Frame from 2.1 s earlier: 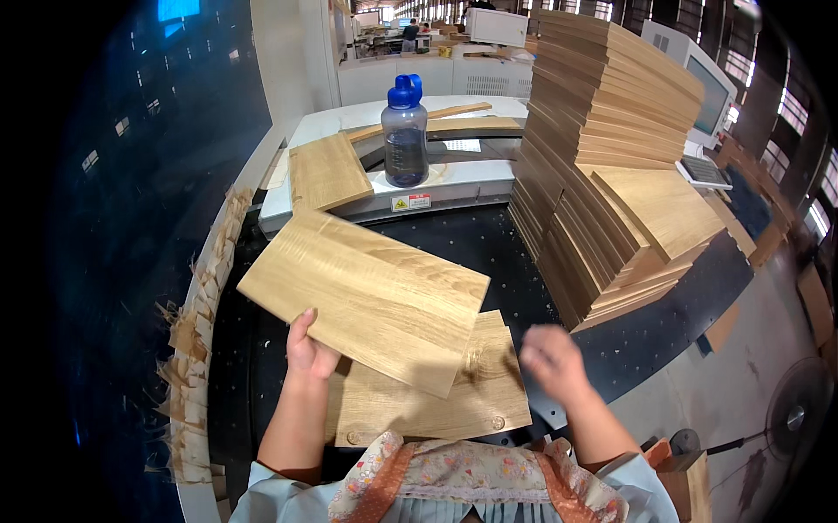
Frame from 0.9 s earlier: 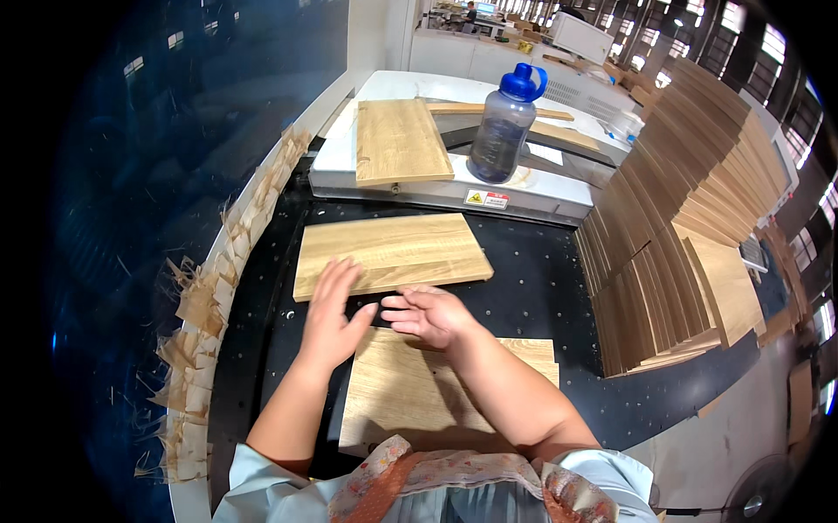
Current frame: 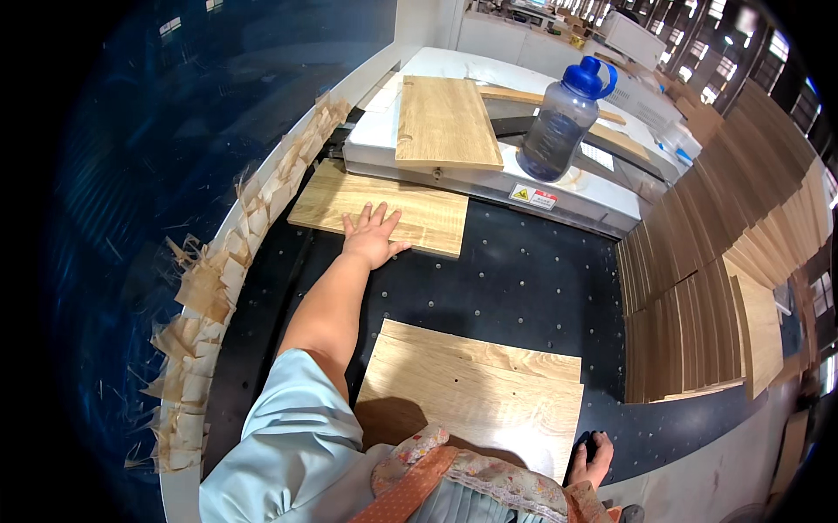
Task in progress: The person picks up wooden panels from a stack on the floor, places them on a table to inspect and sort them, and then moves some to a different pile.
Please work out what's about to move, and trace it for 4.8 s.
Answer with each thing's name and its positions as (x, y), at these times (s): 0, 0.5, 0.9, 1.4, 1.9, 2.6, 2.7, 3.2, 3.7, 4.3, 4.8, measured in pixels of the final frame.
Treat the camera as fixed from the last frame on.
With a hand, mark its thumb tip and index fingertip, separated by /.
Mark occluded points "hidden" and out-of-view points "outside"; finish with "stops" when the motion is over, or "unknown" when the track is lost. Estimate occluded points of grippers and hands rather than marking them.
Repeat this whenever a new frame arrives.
light oak wooden panel: (380, 212) (393, 210) (406, 227) hidden hidden hidden hidden hidden hidden hidden hidden
drilled wooden panel pile: (471, 396) (471, 396) (472, 394) (474, 385) (484, 386) (491, 396) (492, 395) (415, 418) stops
plain oak wooden panel: (759, 333) (759, 333) (759, 333) (759, 333) (759, 333) (759, 333) (759, 333) (759, 333) (762, 337) (730, 376) (625, 343)
left hand: (409, 244)/(397, 210) (400, 241)/(392, 210) (400, 351)/(403, 312) (374, 358)/(373, 323) (380, 342)/(380, 311) (356, 423)/(373, 377) (354, 422)/(371, 376) (376, 418)/(380, 366) (437, 441)/(451, 398) (430, 439)/(444, 390) (457, 430)/(461, 371)
right hand: (584, 449)/(597, 436) (578, 447)/(589, 439) (537, 480)/(571, 439) (544, 459)/(573, 430) (543, 456)/(569, 431) (542, 453)/(562, 430) (542, 453)/(559, 431) (638, 428)/(648, 416) (757, 371)/(747, 365) (685, 425)/(698, 396) (570, 439)/(582, 392)

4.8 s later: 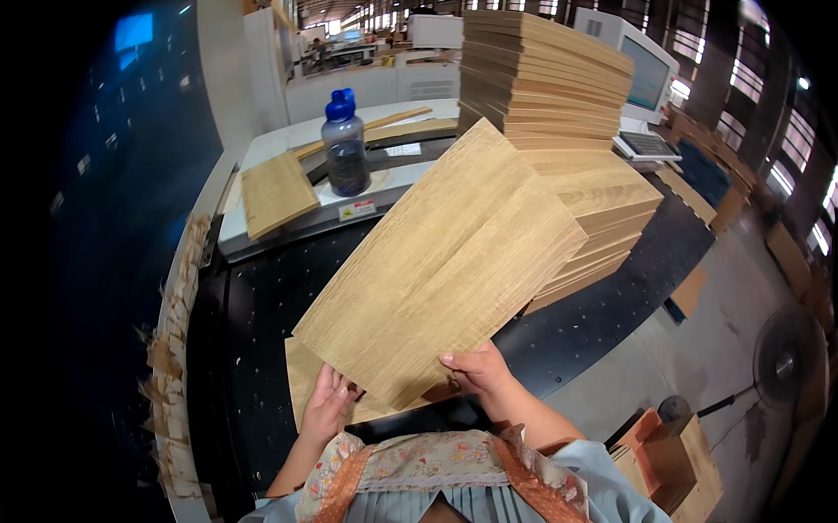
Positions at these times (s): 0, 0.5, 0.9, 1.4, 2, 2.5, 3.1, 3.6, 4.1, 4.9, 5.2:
plain oak wooden panel: (439, 261) (436, 276) (431, 274) (431, 282) (387, 224) (331, 265) (333, 264) (336, 330) (339, 341) (336, 337) (343, 340)
left hand: (345, 384)/(341, 348) (351, 395)/(347, 356) (350, 396)/(348, 359) (358, 393)/(350, 340) (404, 366)/(374, 294) (367, 337)/(376, 300) (362, 335)/(370, 301) (324, 376)/(345, 355) (317, 379)/(328, 360) (316, 382)/(327, 360) (318, 376)/(331, 355)
right hand: (446, 356)/(440, 318) (454, 358)/(451, 314) (448, 359)/(444, 321) (464, 344)/(461, 300) (414, 310)/(412, 287) (398, 330)/(372, 310) (437, 339)/(421, 300) (440, 352)/(438, 323) (453, 336)/(431, 334) (428, 367)/(419, 349) (432, 363)/(423, 351)

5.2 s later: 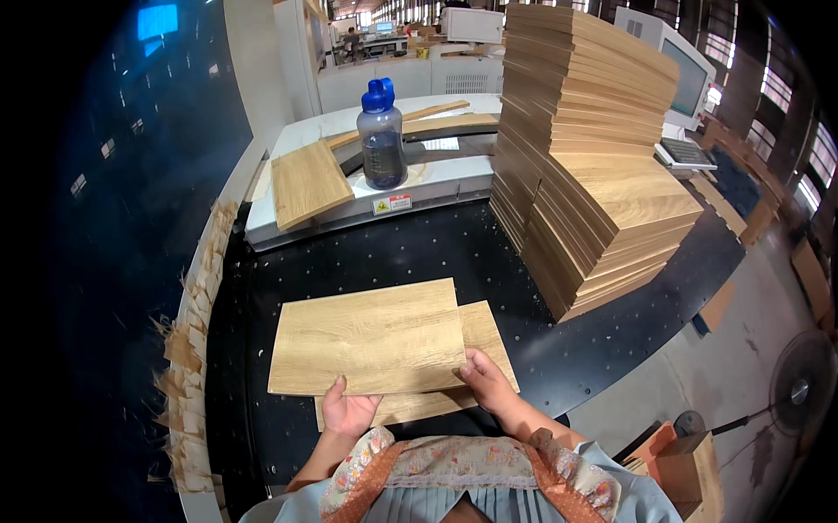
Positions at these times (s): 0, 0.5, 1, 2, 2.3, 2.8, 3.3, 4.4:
plain oak wooden panel: (369, 340) (358, 337) (354, 340) (353, 383) (352, 385) (365, 367) (366, 366) (337, 374)
left hand: (340, 376)/(355, 355) (347, 387)/(357, 360) (348, 394)/(356, 361) (353, 410)/(352, 375) (350, 414)/(348, 371) (352, 383)/(356, 348) (362, 376)/(369, 345) (346, 388)/(355, 359)
right hand: (460, 369)/(452, 356) (458, 371)/(449, 357) (454, 377)/(449, 360) (451, 395)/(447, 371) (447, 393)/(443, 376) (436, 392)/(434, 366) (435, 392)/(434, 370) (438, 389)/(437, 373)

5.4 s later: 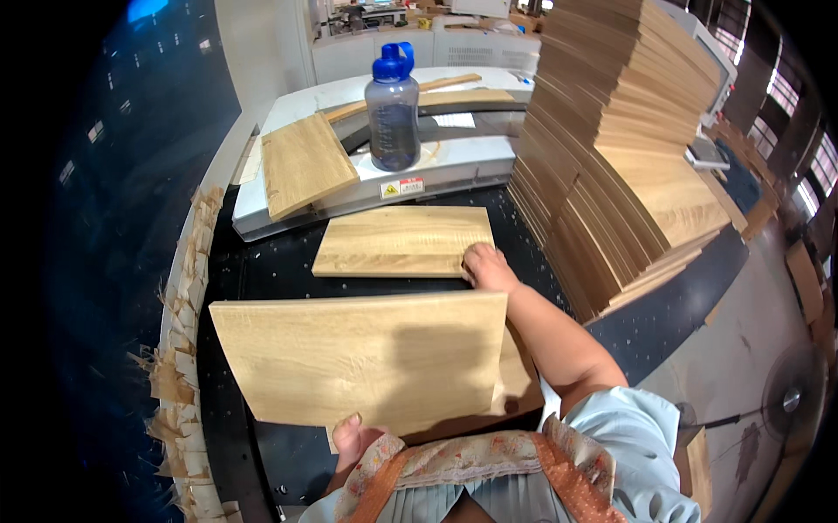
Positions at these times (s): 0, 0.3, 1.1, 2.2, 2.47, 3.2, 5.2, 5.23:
light oak wooden panel: (403, 242) (502, 319) (439, 361) (439, 361) (439, 361) (439, 361) (540, 403) (543, 399)
drilled wooden panel pile: (516, 386) (516, 386) (516, 386) (516, 386) (516, 386) (516, 386) (498, 497) (500, 501)
plain oak wooden panel: (364, 360) (367, 338) (324, 271) (286, 262) (286, 262) (288, 260) hidden hidden
left hand: (351, 418)/(374, 402) (328, 402)/(339, 372) (303, 282)/(311, 274) (321, 285)/(307, 257) (323, 283)/(306, 256) (317, 280)/(306, 253) (454, 411)/(452, 369) (455, 409)/(453, 367)
right hand: (465, 275)/(466, 265) (496, 332)/(501, 320) (590, 379)/(597, 371) (592, 383)/(596, 376) (588, 384)/(592, 378) (581, 384)/(587, 379) (628, 416)/(620, 402) (631, 416)/(624, 398)

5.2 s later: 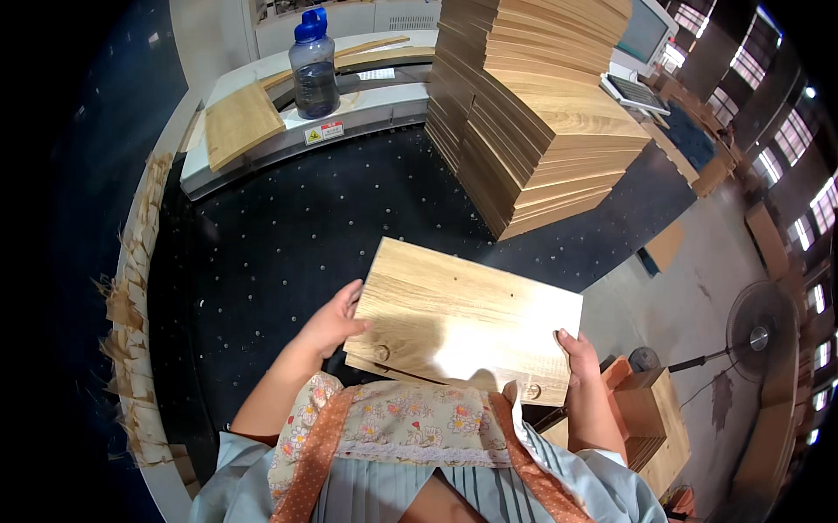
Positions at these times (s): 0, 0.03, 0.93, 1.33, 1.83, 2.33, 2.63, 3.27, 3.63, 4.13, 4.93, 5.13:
light oak wooden panel: (465, 320) (465, 314) (426, 294) (421, 287) (641, 390) (517, 503) (503, 498) (505, 483) (515, 487) hidden hidden hidden
drilled wooden panel pile: (380, 369) (378, 368) (422, 268) (397, 265) hidden hidden hidden hidden hidden hidden hidden hidden
streaked oak wooden panel: (574, 105) (574, 105) (574, 105) (574, 105) (574, 105) (574, 105) (574, 105) (574, 105) (574, 105) (574, 105) (591, 119) (591, 124)
oak wooden panel: hidden hidden hidden hidden hidden hidden hidden hidden hidden hidden (543, 128) (577, 117)
left hand: (373, 324)/(371, 287) (372, 320)/(371, 283) (342, 318)/(334, 282) (324, 300)/(316, 267) (553, 371)/(600, 360) (421, 325)/(425, 313) (421, 323)/(420, 307) (417, 330)/(415, 315) (448, 365)/(445, 354) (391, 376)/(394, 346) (384, 379)/(376, 357) (382, 379)/(375, 357)
right hand: (561, 330)/(553, 319) (562, 328)/(556, 314) (474, 316)/(464, 247) (476, 323)/(482, 277) (618, 438)/(627, 433) (510, 514)/(499, 517) (493, 505)/(483, 507) (485, 489)/(477, 489) (495, 481)/(491, 485) (595, 216)/(609, 204) (611, 162)/(627, 149) (640, 164)/(639, 165)

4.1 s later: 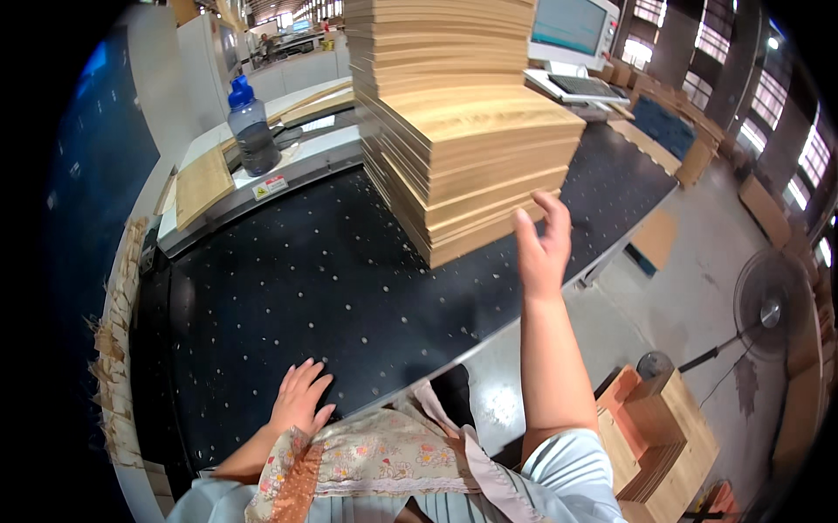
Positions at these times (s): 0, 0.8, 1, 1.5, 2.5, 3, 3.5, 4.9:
streaked oak wooden panel: (482, 111) (508, 120) (516, 126) (498, 136) (444, 199) (317, 257) (299, 277) (259, 289)
oak wooden panel: hidden (458, 142) (489, 121) stops
left hand: (333, 411)/(331, 381) (330, 414)/(322, 393) (328, 414)/(321, 393) (326, 413)/(322, 396) (280, 374)/(279, 346) (234, 371)/(251, 359) (233, 373)/(258, 343) (251, 327)/(263, 302)
right hand: (515, 221)/(533, 204) (523, 157)/(538, 138) (564, 152)/(567, 154) (516, 162)/(511, 168) (442, 272)/(452, 227) (336, 330)/(336, 286) (332, 315)/(331, 273) (356, 221)/(356, 213)

